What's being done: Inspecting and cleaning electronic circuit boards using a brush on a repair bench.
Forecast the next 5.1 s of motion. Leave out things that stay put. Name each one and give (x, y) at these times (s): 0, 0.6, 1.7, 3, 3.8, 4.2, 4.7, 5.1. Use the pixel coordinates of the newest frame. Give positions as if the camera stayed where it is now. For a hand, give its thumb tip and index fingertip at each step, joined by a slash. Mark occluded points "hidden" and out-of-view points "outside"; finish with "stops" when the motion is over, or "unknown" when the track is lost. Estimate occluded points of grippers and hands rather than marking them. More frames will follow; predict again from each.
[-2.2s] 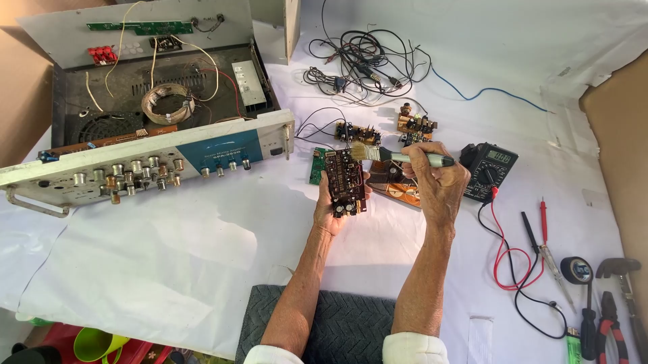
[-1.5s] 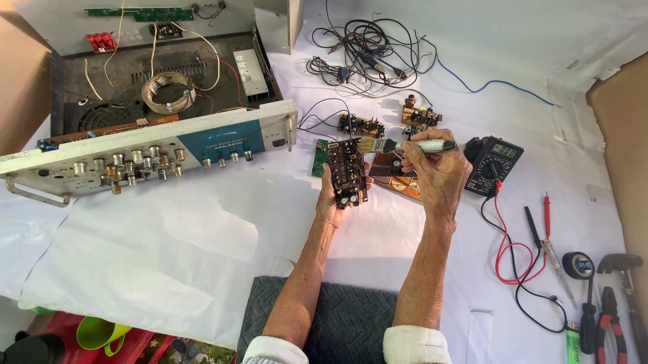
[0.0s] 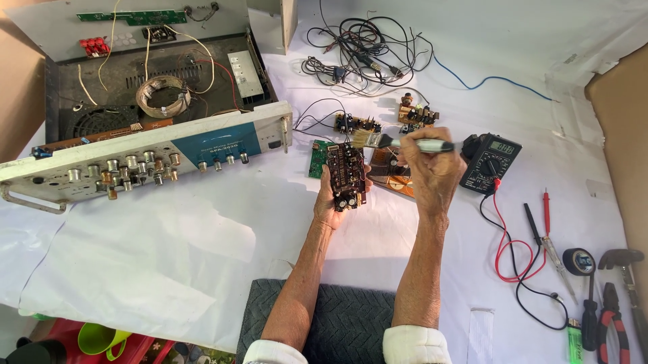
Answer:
paintbrush with pale green handle: (403, 144) (382, 152) (367, 177) (390, 162) (391, 159) stops
left hand: (324, 165)/(358, 159) (324, 166)/(358, 161) (318, 163)/(341, 156) (315, 166)/(351, 157) (325, 164)/(361, 164) stops
right hand: (405, 137)/(410, 138) (384, 145)/(385, 147) (355, 177)/(357, 177) (368, 155)/(369, 154) (362, 157)/(368, 156) (366, 161)/(373, 153) (372, 162)/(374, 150) (372, 160)/(372, 145)

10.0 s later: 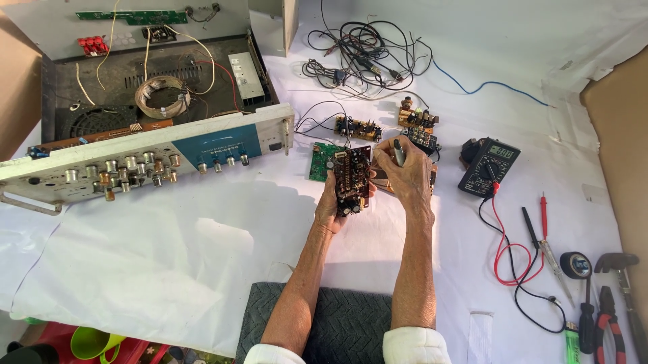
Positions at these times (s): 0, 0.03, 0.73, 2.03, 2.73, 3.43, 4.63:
right hand: (376, 151)/(379, 152) (377, 149)/(380, 151) (366, 150)/(371, 155) (376, 150)/(374, 152) (373, 164)/(371, 157) stops

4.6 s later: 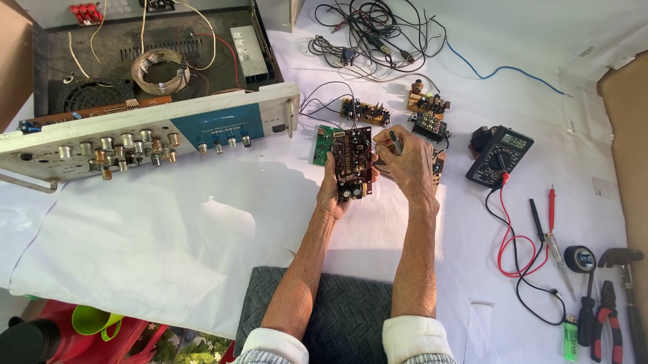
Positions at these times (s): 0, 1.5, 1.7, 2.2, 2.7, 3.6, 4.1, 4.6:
paintbrush with pale green handle: (399, 149) (404, 151) (411, 147) (419, 148) (445, 152) (419, 142) (401, 143) (384, 163)
right hand: (380, 150)/(376, 140) (382, 141)/(381, 142) (387, 137)/(384, 135) (405, 123)/(397, 129) (481, 132)/(444, 142) (443, 125)/(422, 145) (415, 126)/(401, 145) (392, 133)/(387, 158)

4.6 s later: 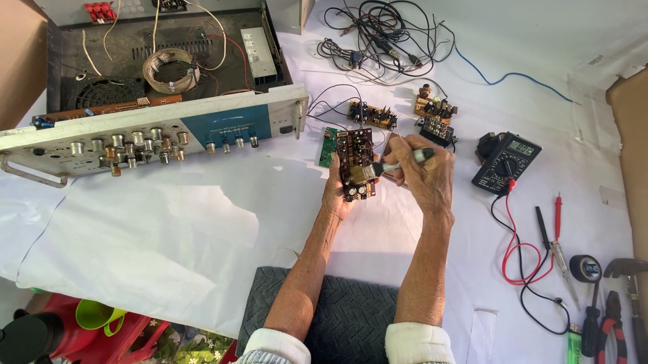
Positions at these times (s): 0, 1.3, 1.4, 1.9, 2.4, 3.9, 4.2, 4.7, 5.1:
dark brown rectangular circuit board: (356, 164) (352, 162) (354, 162) (363, 167) (363, 172) (372, 175) (373, 177) (379, 176) (386, 164)
paintbrush with pale green handle: (392, 165) (403, 165) (406, 162) (434, 152) (443, 150) (418, 156) (413, 162) (418, 159) (440, 148)
left hand: (333, 152)/(366, 148) (328, 151)/(358, 141) (329, 151)/(363, 143) (339, 152)/(378, 155) (341, 153)/(380, 157) (357, 156)/(383, 157) (358, 155)/(383, 159) (344, 154)/(382, 150) (341, 157)/(376, 146)
right hand: (400, 135)/(394, 160) (403, 139)/(405, 161) (412, 135)/(410, 156) (455, 127)/(437, 148) (468, 129)/(445, 145) (390, 141)/(387, 137) (379, 153)/(379, 143) (388, 150)/(390, 140) (412, 139)/(417, 135)

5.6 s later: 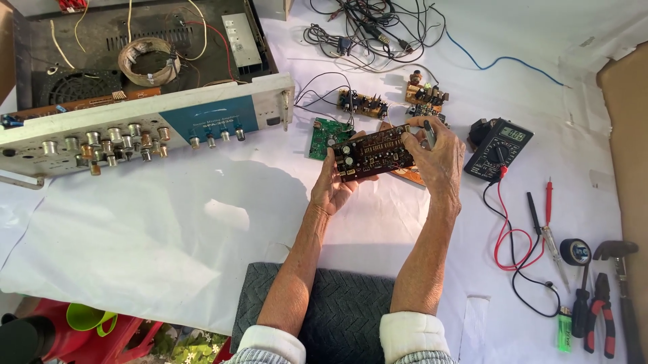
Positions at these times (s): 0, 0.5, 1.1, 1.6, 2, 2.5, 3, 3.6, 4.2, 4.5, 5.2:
dark brown rectangular circuit board: (373, 153) (375, 152) (372, 154) (370, 159) (373, 157) (369, 152) (389, 159) (408, 77) (368, 80) (368, 81) (389, 73)
paintbrush with pale green handle: (431, 138) (433, 139) (431, 145) (429, 152) (431, 149) (427, 140) (441, 147) (444, 70) (408, 70) (405, 69) (420, 136)
left hand: (329, 146)/(363, 133) (342, 152)/(354, 140) (339, 153)/(346, 139) (334, 156)/(344, 142) (334, 154)/(344, 140) (321, 143)/(347, 137) (342, 147)/(364, 139) (360, 153)/(363, 139) (358, 152)/(362, 139) (356, 152)/(359, 140) (339, 152)/(340, 142)
right hand: (404, 133)/(409, 125) (404, 135)/(412, 127) (398, 146)/(406, 136) (389, 153)/(400, 140) (393, 146)/(402, 134) (397, 137)/(405, 132) (420, 142)/(427, 138) (433, 63)/(438, 65) (399, 75)/(398, 80) (402, 70)/(396, 73) (418, 95)/(398, 93)

